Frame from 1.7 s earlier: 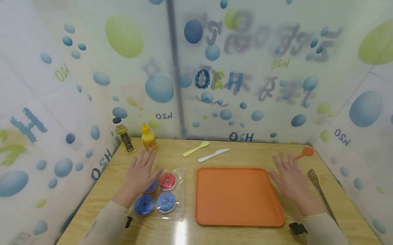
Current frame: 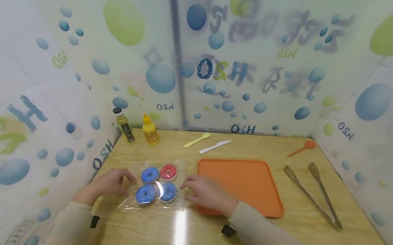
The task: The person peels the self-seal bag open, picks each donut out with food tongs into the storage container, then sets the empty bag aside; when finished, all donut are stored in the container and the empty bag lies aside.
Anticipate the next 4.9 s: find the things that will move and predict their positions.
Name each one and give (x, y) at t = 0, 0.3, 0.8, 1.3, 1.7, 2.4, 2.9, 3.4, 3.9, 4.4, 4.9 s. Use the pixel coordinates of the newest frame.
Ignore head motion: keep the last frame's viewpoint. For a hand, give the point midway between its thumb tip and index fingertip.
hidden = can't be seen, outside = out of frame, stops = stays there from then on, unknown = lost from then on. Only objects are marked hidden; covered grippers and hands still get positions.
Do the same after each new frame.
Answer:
left hand: (128, 189) (130, 189) (131, 189) (132, 189) (133, 187) (133, 186) (133, 187) (133, 187) (134, 186) stops
right hand: (179, 194) (173, 200) (174, 208) (174, 205) (176, 205) (182, 204) (189, 202) (183, 192) (176, 189) (180, 191) (189, 190)

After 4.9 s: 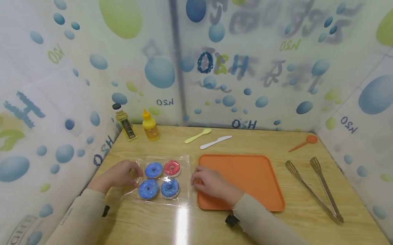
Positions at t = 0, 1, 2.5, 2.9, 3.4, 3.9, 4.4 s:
clear self-seal plastic bag: (160, 180) (164, 179) (169, 178) stops
left hand: (136, 181) (138, 182) (168, 171) (171, 172) (169, 166) stops
right hand: (190, 187) (199, 186) (196, 180) (197, 180) (197, 181) (193, 178) (191, 174)

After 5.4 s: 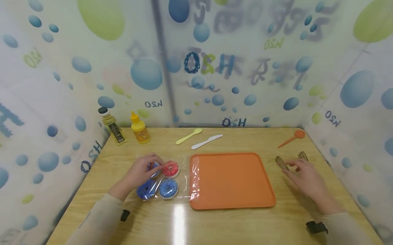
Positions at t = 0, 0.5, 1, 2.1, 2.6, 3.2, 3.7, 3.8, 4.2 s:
metal food tongs: (297, 170) (304, 182) (302, 180) (245, 173) (214, 176) (205, 172) (200, 172) stops
right hand: (281, 167) (300, 173) (303, 181) (249, 179) (218, 180) (205, 175) (199, 174) stops

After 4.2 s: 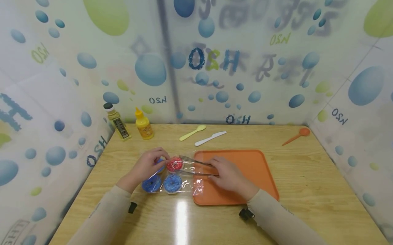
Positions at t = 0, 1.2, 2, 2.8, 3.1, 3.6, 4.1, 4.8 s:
metal food tongs: (204, 169) (235, 172) (272, 172) (278, 171) (278, 170) (259, 171) (240, 171) (220, 175)
red frosted donut: (174, 164) (203, 163) (241, 159) (249, 158) stops
right hand: (203, 170) (234, 175) (273, 176) (280, 177) (280, 175) (261, 175) (241, 174) (222, 177)

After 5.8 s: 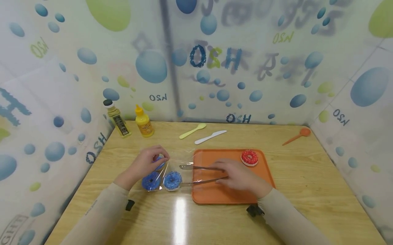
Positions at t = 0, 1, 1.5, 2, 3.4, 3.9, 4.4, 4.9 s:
metal food tongs: (206, 175) (204, 177) (215, 174) (232, 173) (249, 169) (247, 171) (222, 175) (207, 173)
blue sprinkled donut with white base: (173, 180) (174, 180) (183, 175) (200, 169) (221, 160) stops
right hand: (208, 176) (206, 177) (216, 175) (233, 175) (251, 172) (244, 173) (224, 178) (207, 176)

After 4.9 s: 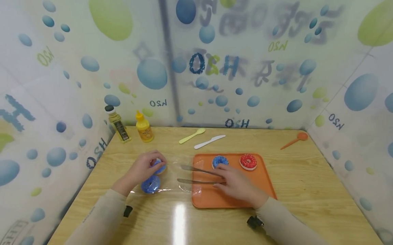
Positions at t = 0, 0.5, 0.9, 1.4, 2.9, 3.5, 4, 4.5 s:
metal food tongs: (206, 177) (196, 175) (190, 172) (187, 171) (211, 175) (227, 180) (246, 184) (268, 189)
blue frosted donut: (158, 166) (158, 166) (158, 166) (158, 166) (177, 171) (192, 174) (211, 176) (230, 181)
right hand: (207, 180) (196, 177) (191, 174) (187, 172) (209, 177) (227, 182) (247, 186) (269, 192)

